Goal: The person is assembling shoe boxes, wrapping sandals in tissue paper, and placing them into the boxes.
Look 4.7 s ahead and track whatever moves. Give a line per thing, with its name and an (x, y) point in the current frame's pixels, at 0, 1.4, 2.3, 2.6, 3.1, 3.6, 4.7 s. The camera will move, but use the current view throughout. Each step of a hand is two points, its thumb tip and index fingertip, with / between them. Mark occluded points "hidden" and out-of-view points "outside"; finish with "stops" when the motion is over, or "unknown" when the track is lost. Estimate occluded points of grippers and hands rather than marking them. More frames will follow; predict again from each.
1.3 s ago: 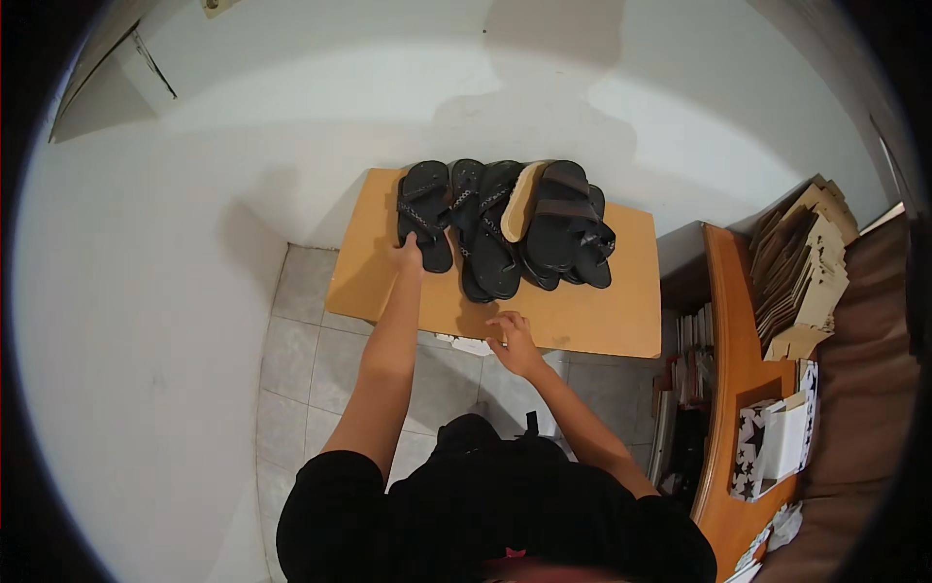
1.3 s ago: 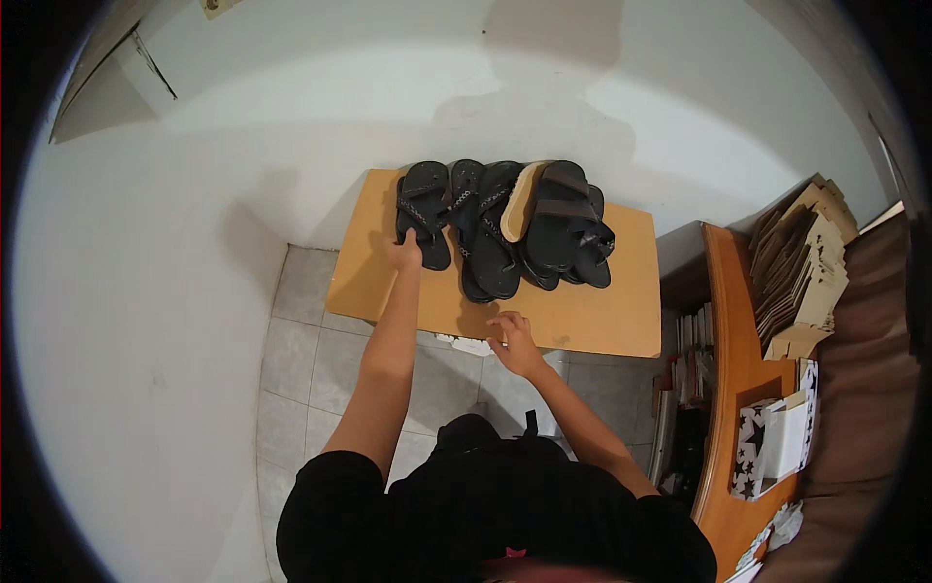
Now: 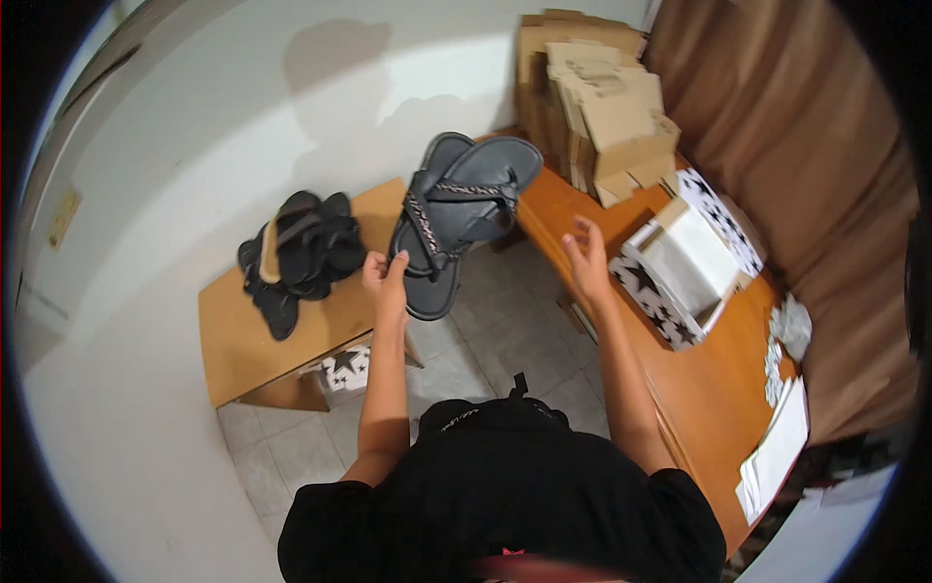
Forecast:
black flip-flop sandal with braided strap: (469, 197) (689, 263) (695, 276) (695, 276) hidden hidden hidden
black flip-flop sandal with braided strap: (433, 270) (649, 193) (674, 236) (683, 261) (678, 284) (665, 286) (710, 329)
left hand: (401, 252)/(387, 268) (617, 191)/(612, 189) (649, 217)/(639, 212) (663, 223)/(660, 223) (641, 252)/(649, 225) (633, 249)/(648, 221) (685, 285)/(698, 257)
right hand: (565, 239)/(575, 221) (715, 309)/(717, 313) (713, 283)/(723, 286) (730, 292)/(731, 294) (715, 316)/(721, 319) (688, 327)/(702, 329) (763, 372)/(763, 373)

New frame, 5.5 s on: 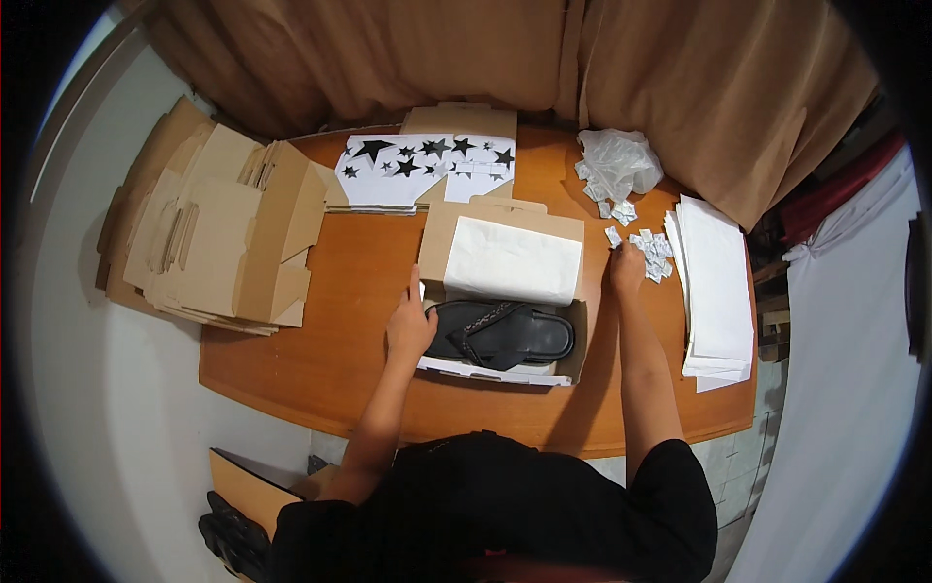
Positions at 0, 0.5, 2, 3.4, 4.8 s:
white shoe box with black stars: (501, 318) (501, 318) (501, 318) (488, 294) (484, 301)
white tissue paper sheet: (513, 261) (513, 261) (446, 349) stops
left hand: (431, 311)/(411, 267) (428, 305)/(418, 261) (386, 338)/(399, 335) (410, 349)/(368, 303) (428, 398)/(404, 366)
right hand: (615, 249)/(619, 247) (625, 254)/(629, 252) (519, 361)/(514, 355) (515, 320)/(548, 300) (537, 360)/(540, 337)

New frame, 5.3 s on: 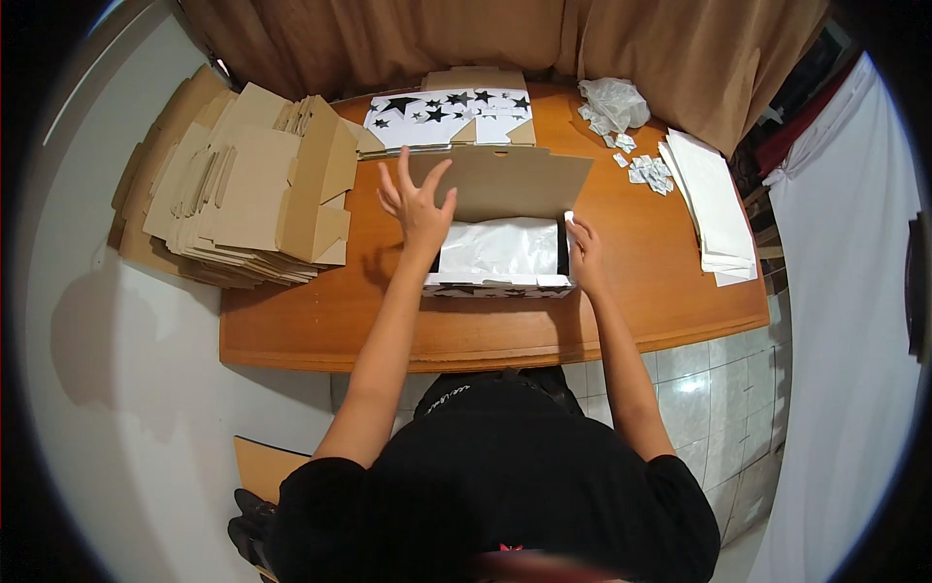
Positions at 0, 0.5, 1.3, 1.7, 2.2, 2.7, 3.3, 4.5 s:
white shoe box with black stars: (501, 248) (500, 252) (493, 249) (493, 248) (496, 248) (495, 248) (493, 249) (468, 288)
left hand: (451, 192)/(447, 165) (442, 268)/(450, 259) (471, 280)/(429, 259) (470, 281)/(440, 270) (481, 286)/(474, 280) (483, 288)/(481, 279) (487, 284)/(484, 279) (467, 344)/(456, 333)
right hand: (578, 242)/(571, 221) (575, 244)/(582, 224) (535, 285)/(551, 254) (535, 283)/(545, 258) (520, 286)/(518, 273) (504, 290)/(500, 282) (499, 283)/(505, 267) (512, 318)/(499, 304)

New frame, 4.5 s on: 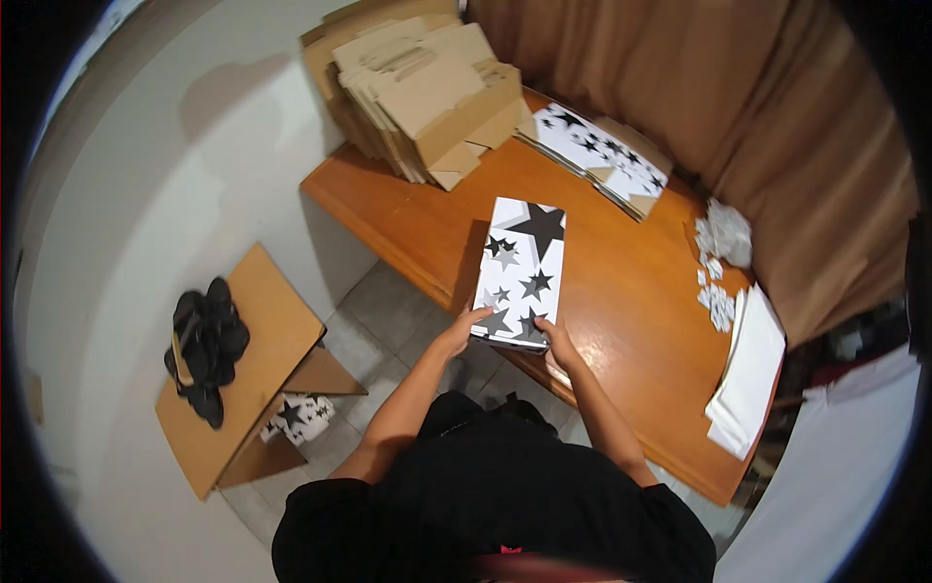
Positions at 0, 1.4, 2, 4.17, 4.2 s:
white shoe box with black stars: (520, 273) (84, 432) hidden hidden hidden
left hand: (487, 308)/(485, 300) (127, 502)/(119, 472) unknown
right hand: (534, 319)/(533, 306) (131, 480)/(92, 416) unknown

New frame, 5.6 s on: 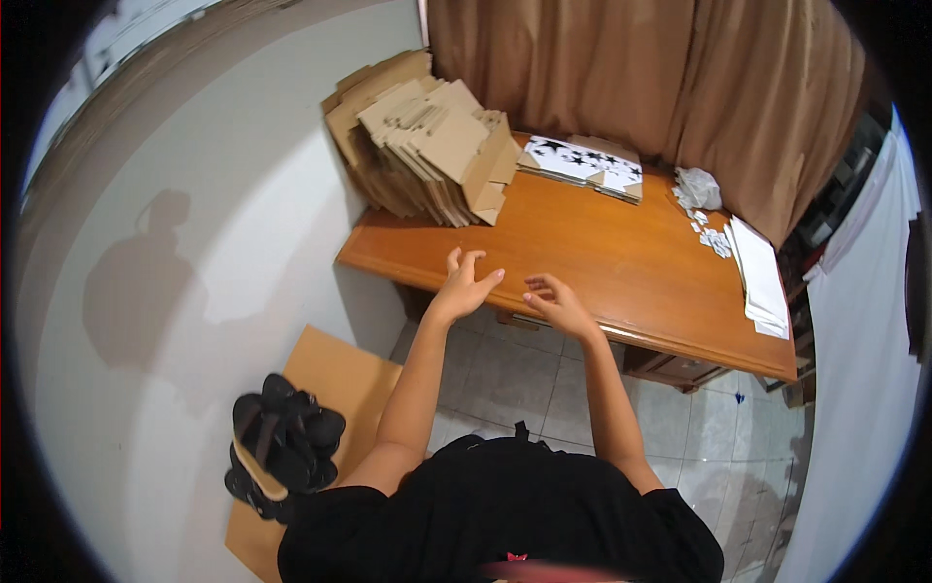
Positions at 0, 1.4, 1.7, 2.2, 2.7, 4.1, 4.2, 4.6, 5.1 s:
white shoe box with black stars: (582, 163) (582, 163) (579, 171) (590, 159) (611, 166) (604, 251) (603, 252) (612, 232) (607, 235)
left hand: (500, 270)/(478, 254) (575, 199)/(567, 182) (567, 196)/(568, 179) (585, 170)/(577, 165) (608, 134)/(596, 139) (559, 250)/(548, 220) (554, 252)/(546, 228) (551, 227)/(547, 220) (554, 230)/(541, 210)
right hand: (525, 295)/(528, 280) (604, 217)/(611, 217) (605, 228)/(613, 222) (611, 234)/(618, 229) (625, 219)/(632, 227) (636, 226)/(636, 211) (637, 225)/(639, 210) (650, 226)/(660, 216) (659, 259)/(671, 252)

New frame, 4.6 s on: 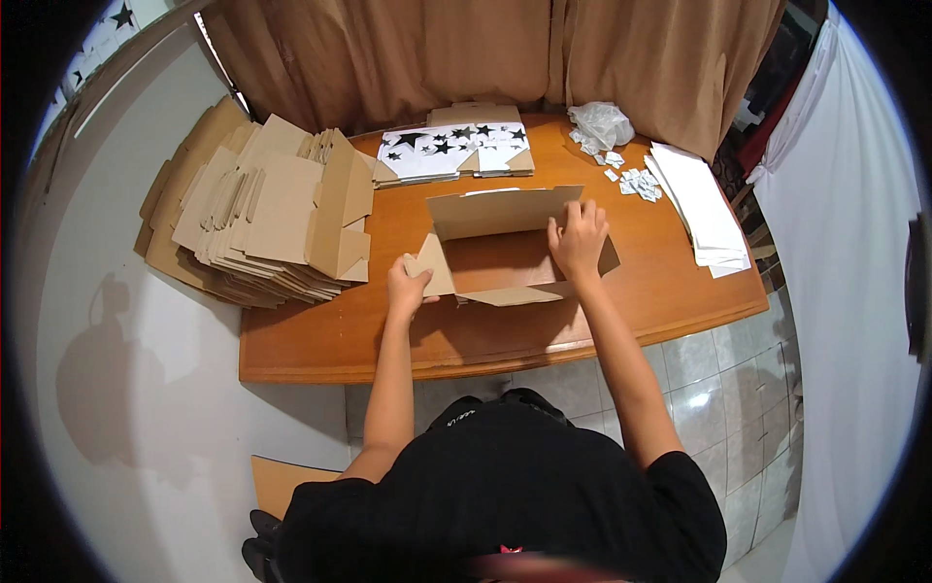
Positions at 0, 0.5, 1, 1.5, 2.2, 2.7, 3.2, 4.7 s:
left hand: (431, 270)/(425, 259) (438, 266)/(414, 247) (474, 286)/(427, 244) (480, 288)/(439, 231) (497, 307)/(474, 249) (514, 293)/(495, 257) (473, 262)/(450, 243) (489, 273)/(482, 264)
right hand: (557, 224)/(567, 208) (579, 244)/(592, 230) (579, 238)/(591, 203) (574, 253)/(574, 224) (621, 247)/(611, 258) (561, 246)/(573, 222) (552, 251)/(569, 213) (548, 228)/(558, 209)

